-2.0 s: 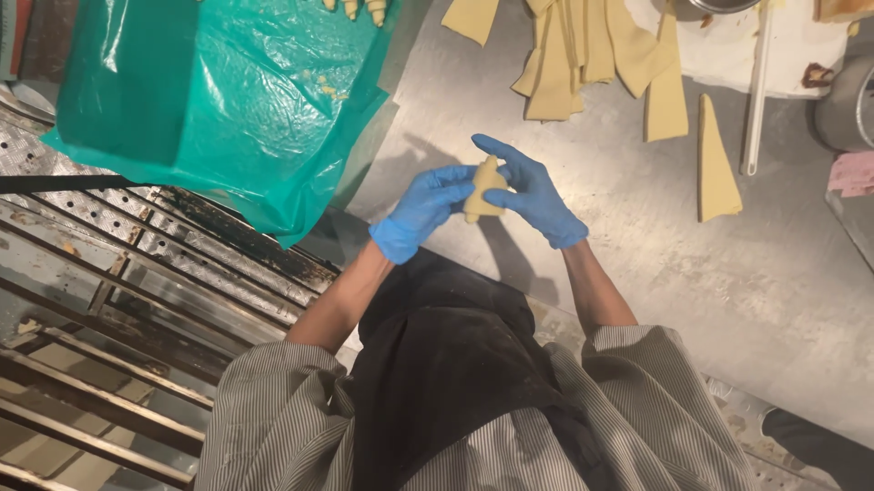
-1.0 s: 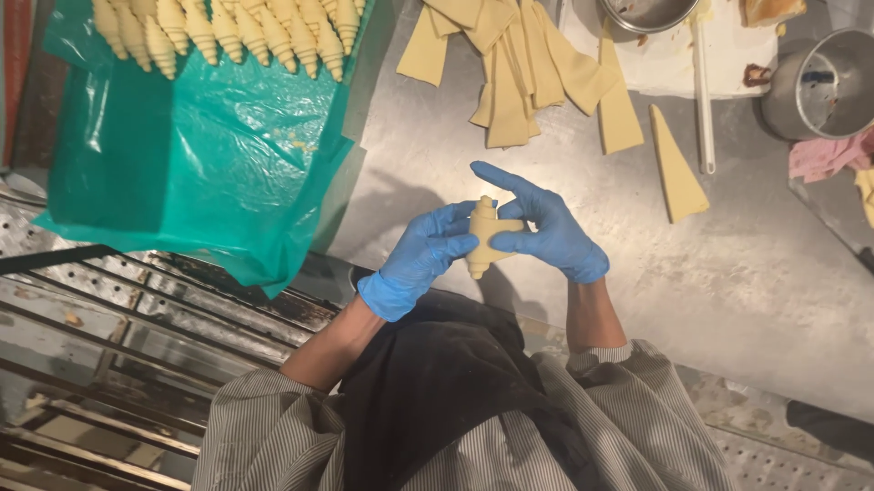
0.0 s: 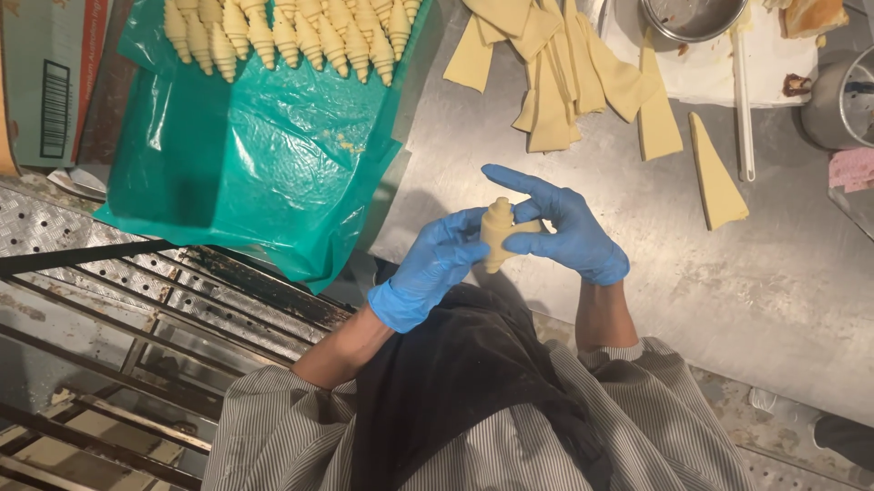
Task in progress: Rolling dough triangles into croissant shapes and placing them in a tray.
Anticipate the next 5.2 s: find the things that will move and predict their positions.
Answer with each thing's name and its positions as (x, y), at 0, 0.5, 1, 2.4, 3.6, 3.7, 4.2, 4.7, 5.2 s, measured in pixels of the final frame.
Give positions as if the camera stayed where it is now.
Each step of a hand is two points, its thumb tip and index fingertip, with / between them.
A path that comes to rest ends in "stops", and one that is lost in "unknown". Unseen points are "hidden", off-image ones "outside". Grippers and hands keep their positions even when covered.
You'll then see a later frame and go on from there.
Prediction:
rolled dough croissant: (497, 235) (502, 236) (507, 239) (515, 237) stops
left hand: (483, 247)/(495, 214) (487, 247)/(498, 215) (494, 248)/(504, 219) (507, 250)/(517, 219) stops
right hand: (504, 249)/(495, 172) (512, 254)/(502, 178) (517, 253)/(511, 179) (530, 250)/(525, 181) (529, 247)/(529, 182) (531, 247)/(533, 182) (531, 245)/(532, 183) (534, 246)/(537, 182) (536, 245)/(542, 181)

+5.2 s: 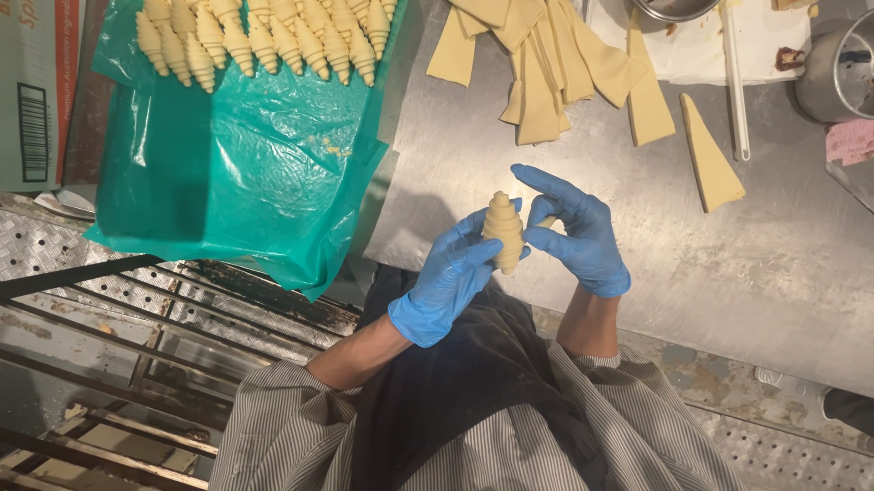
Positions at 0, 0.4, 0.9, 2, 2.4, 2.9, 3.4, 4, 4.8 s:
rolled dough croissant: (503, 232) (505, 227) (503, 223) (443, 209) (372, 154) (254, 45) (236, 42) (221, 45) (221, 45)
flat dough triangle: (485, 8) (485, 8) (485, 8) (485, 8) (485, 8) (485, 8) (485, 8) (485, 8) outside
left hand: (492, 243)/(506, 209) (493, 243)/(501, 208) (493, 242)/(498, 208) (426, 223)/(436, 179) (355, 155)/(360, 136) (267, 49)/(231, 32) (259, 48)/(199, 20) (412, 204)/(416, 193) (404, 194)/(404, 194)
right hand: (520, 238)/(523, 172) (520, 238)/(523, 171) (518, 231)/(528, 167) (452, 194)/(448, 139) (400, 131)/(404, 96) (479, 148)/(480, 132) (508, 136)/(501, 140) outside outside

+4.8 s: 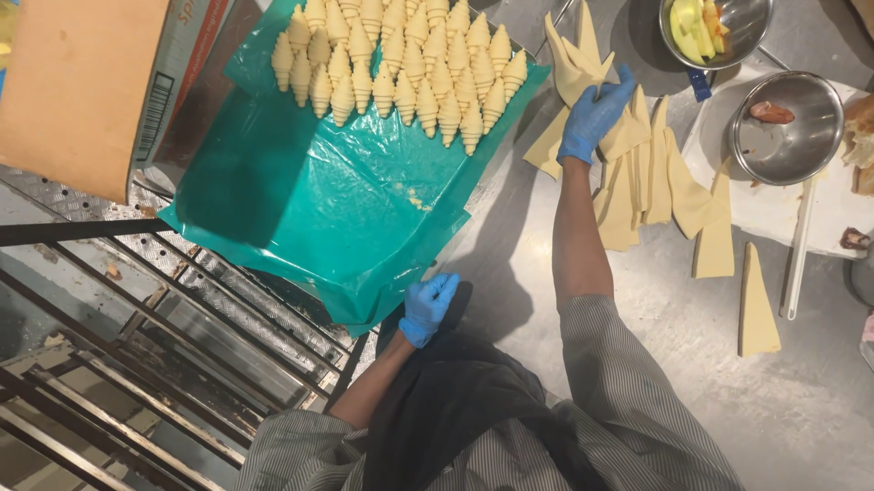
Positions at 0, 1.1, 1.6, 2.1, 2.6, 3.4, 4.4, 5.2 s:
flat dough triangle: (580, 85) hidden (483, 276) (493, 268) (496, 263) (517, 225) (520, 225) (519, 241)
left hand: (455, 281)/(455, 280) (474, 259)/(493, 235) (470, 296)/(469, 279) (475, 297)/(475, 285) (491, 337)/(493, 309) (505, 341)/(503, 292) (503, 331)/(504, 283) (482, 336)/(476, 277)

